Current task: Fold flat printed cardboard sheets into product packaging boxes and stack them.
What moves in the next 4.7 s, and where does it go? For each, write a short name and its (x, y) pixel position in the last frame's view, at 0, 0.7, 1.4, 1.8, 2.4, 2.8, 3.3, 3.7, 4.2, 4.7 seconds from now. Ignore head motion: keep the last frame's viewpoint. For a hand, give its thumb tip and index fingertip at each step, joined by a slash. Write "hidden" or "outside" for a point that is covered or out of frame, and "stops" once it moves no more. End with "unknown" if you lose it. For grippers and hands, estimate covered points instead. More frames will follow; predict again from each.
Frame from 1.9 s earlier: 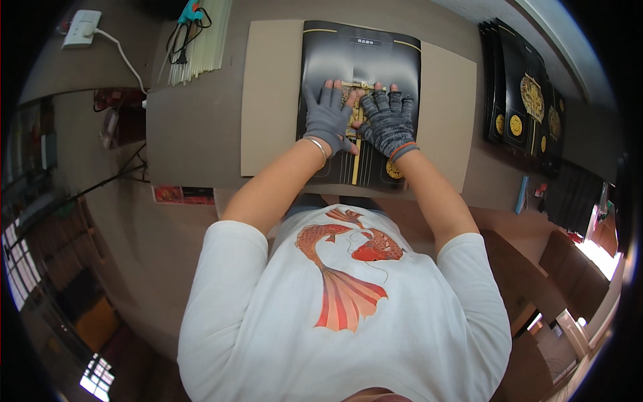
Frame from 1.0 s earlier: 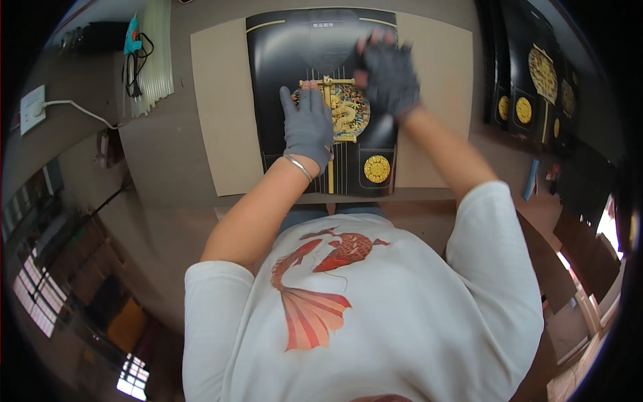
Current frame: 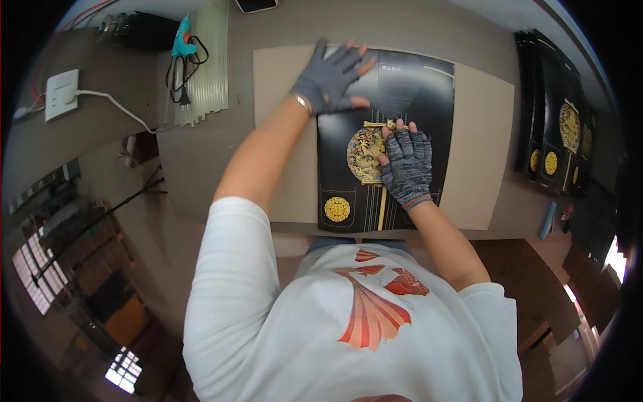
black and gold printed cardboard box sheet: (386, 143) (383, 144) (394, 156) (411, 155) (409, 156) (408, 155) (407, 150) (401, 155) (390, 158) (406, 156)
left hand: (365, 100)/(369, 57) (370, 230)/(370, 196) (369, 218)/(367, 191) (368, 220)/(362, 192) (368, 217)/(366, 191) (373, 227)/(375, 199) (370, 227)/(378, 200) (371, 237)/(380, 207) (358, 248)/(355, 237) (362, 155)/(351, 122)
right hand: (382, 155)/(386, 128) (384, 145)/(384, 121) (439, 160)/(432, 140) (391, 166)/(400, 150) (380, 176)/(395, 165) (380, 177)/(397, 167) (333, 172)/(322, 152) (306, 33)/(300, 16) (293, 205)/(285, 195) (491, 191)/(520, 179)

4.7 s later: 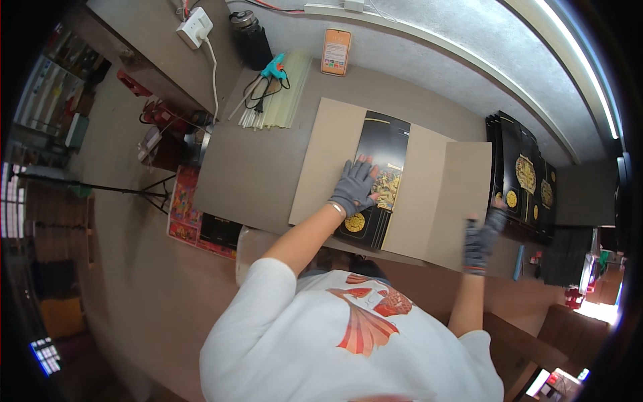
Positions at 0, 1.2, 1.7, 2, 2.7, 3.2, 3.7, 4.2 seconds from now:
black and gold printed cardboard box sheet: (412, 189) (396, 191) (397, 186) (387, 187) (529, 187) stops
black and gold printed cardboard box sheet: (327, 156) (327, 156) (327, 156) (327, 156) (327, 156) (397, 183) (413, 190) (430, 195)
left hand: (378, 192)/(375, 166) (382, 222)/(391, 186) (378, 212)/(384, 178) (338, 210)/(330, 191) (360, 207)/(356, 192) (312, 204)/(283, 180) (333, 190)/(323, 157) (388, 220)/(394, 182)
right hand: (470, 216)/(490, 205) (431, 130)/(444, 116) (398, 265)/(410, 244) (408, 252)/(418, 247) (525, 233)/(523, 233) (462, 239)/(473, 237) (475, 242)/(483, 221) (500, 206)/(488, 191)

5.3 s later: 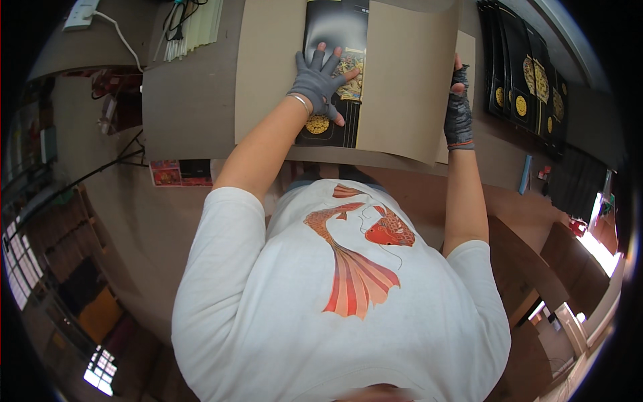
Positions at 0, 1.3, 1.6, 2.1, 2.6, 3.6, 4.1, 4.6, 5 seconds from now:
black and gold printed cardboard box sheet: (377, 82) (362, 74) (361, 76) (359, 75) (363, 73) (362, 76) (360, 74) (361, 75) (370, 70)
right hand: (453, 82)/(444, 51) (364, 92)/(371, 62) (377, 53)/(392, 28) (391, 44)/(401, 19) (371, 105)/(372, 82) (363, 83)/(365, 59) (362, 161)/(363, 138) (399, 139)/(417, 116) (351, 119)/(352, 94)

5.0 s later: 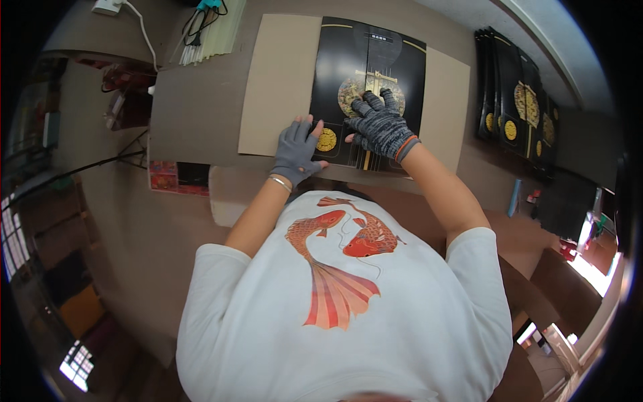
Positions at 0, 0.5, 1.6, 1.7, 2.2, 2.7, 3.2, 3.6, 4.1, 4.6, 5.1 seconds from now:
black and gold printed cardboard box sheet: (371, 93) (383, 97) (385, 97) (385, 96) (387, 98) (384, 97) (381, 85) (376, 84) (373, 72) (389, 96) (369, 90)
left hand: (323, 161)/(320, 120) (324, 161)/(317, 126) (344, 160)/(363, 131) (345, 160)/(362, 132) (351, 158)/(354, 132) (353, 165)/(352, 133) (359, 187)/(354, 141) (364, 190)/(360, 145) (326, 162)/(322, 151) (363, 110)/(358, 72) (359, 110)/(359, 71)
right hand: (350, 139)/(353, 115) (418, 130)/(423, 115) (373, 105)/(376, 103) (371, 109)/(377, 105) (366, 113)/(375, 108) (367, 116)/(374, 110) (307, 124)/(293, 106) (309, 7)/outside (274, 132)/(262, 125) (480, 136)/(489, 128) (356, 129)/(377, 90)

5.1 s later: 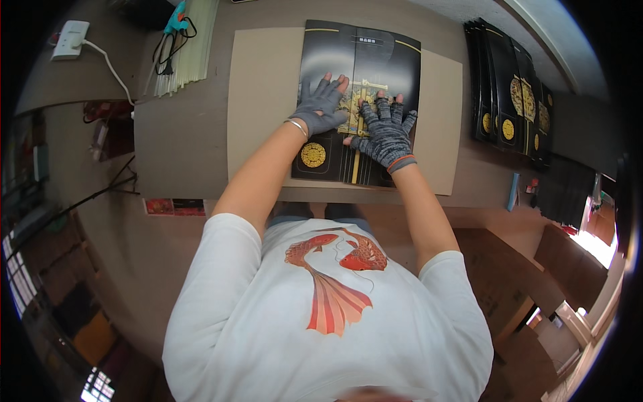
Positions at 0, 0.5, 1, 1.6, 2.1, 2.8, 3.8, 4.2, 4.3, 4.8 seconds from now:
black and gold printed cardboard box sheet: (358, 104) (360, 97) (364, 98) (364, 106) (402, 106) (524, 101) stops
black and gold printed cardboard box sheet: (263, 95) (263, 95) (263, 95) (263, 95) (263, 95) (347, 108) (382, 124) (378, 123) (366, 118) (348, 116)
left hand: (349, 123)/(345, 79) (355, 134)/(356, 91) (350, 144)/(352, 98) (339, 124)/(335, 87) (338, 148)/(331, 124) (243, 148)/(210, 132) (334, 130)/(320, 93) (300, 105)/(284, 68) (252, 102)/(237, 74) (224, 125)/(222, 115)
right hand: (347, 144)/(366, 100) (361, 127)/(375, 93) (398, 33)/(411, 18) (380, 192)/(396, 169) (406, 170)/(406, 168) (508, 144)/(506, 144) (449, 163)/(461, 122) (468, 138)/(472, 123) (476, 143)/(477, 128) (469, 150)/(462, 137)

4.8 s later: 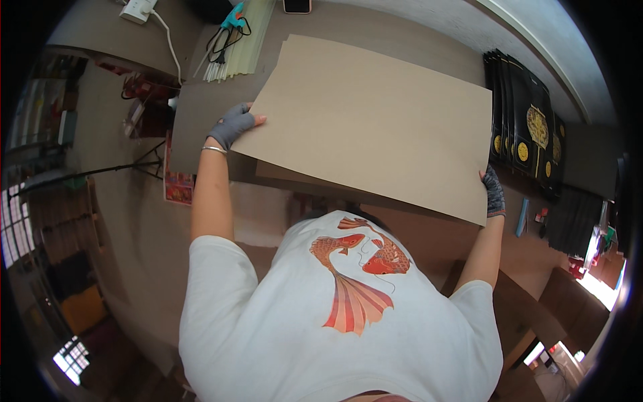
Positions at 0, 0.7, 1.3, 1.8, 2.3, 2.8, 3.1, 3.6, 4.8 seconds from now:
black and gold printed cardboard box sheet: (374, 126) (399, 127) (385, 130) (373, 125) (373, 125) (373, 124) (374, 123) stops
left hand: (264, 117)/(262, 110) (357, 164)/(366, 113) (343, 166)/(363, 118) (342, 167)/(359, 113) (345, 168)/(358, 111) (367, 158)/(370, 108) (367, 158)/(369, 110) (366, 142)/(368, 117) (358, 142)/(366, 106)
right hand: (481, 170)/(476, 159) (485, 148)/(481, 127) (451, 128)/(453, 105) (378, 136)/(384, 108) unknown

